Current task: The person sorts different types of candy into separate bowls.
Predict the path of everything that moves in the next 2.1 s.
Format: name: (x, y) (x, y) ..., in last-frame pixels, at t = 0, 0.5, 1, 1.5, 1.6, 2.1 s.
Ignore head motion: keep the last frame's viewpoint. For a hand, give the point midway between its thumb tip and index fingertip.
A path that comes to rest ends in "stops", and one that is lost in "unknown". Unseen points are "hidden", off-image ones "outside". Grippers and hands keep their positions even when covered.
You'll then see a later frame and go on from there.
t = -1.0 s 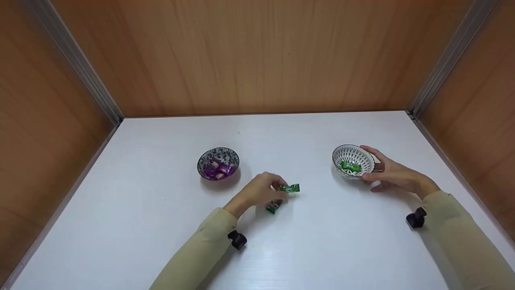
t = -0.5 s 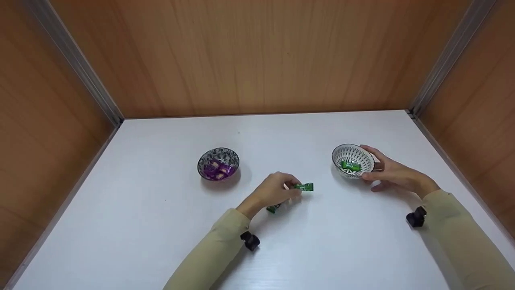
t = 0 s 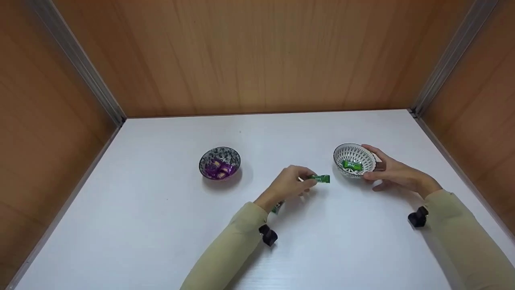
green wrapped candy: (320, 179) (332, 171) (343, 164) (344, 165) (345, 165) (348, 163)
left hand: (314, 182) (327, 172) (335, 161) (337, 161) (337, 162) (342, 159)

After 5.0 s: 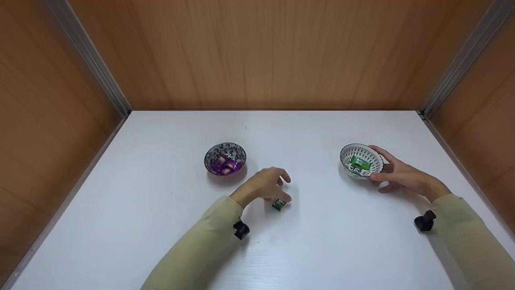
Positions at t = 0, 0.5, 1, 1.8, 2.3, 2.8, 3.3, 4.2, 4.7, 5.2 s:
green wrapped candy: (279, 203) (281, 199) (289, 198) (309, 197) (329, 186) (343, 169) (350, 160) (351, 160) (352, 163) (353, 164)
left hand: (286, 192) (280, 204) (284, 204) (309, 198) (329, 187) (343, 168) (347, 158) stops

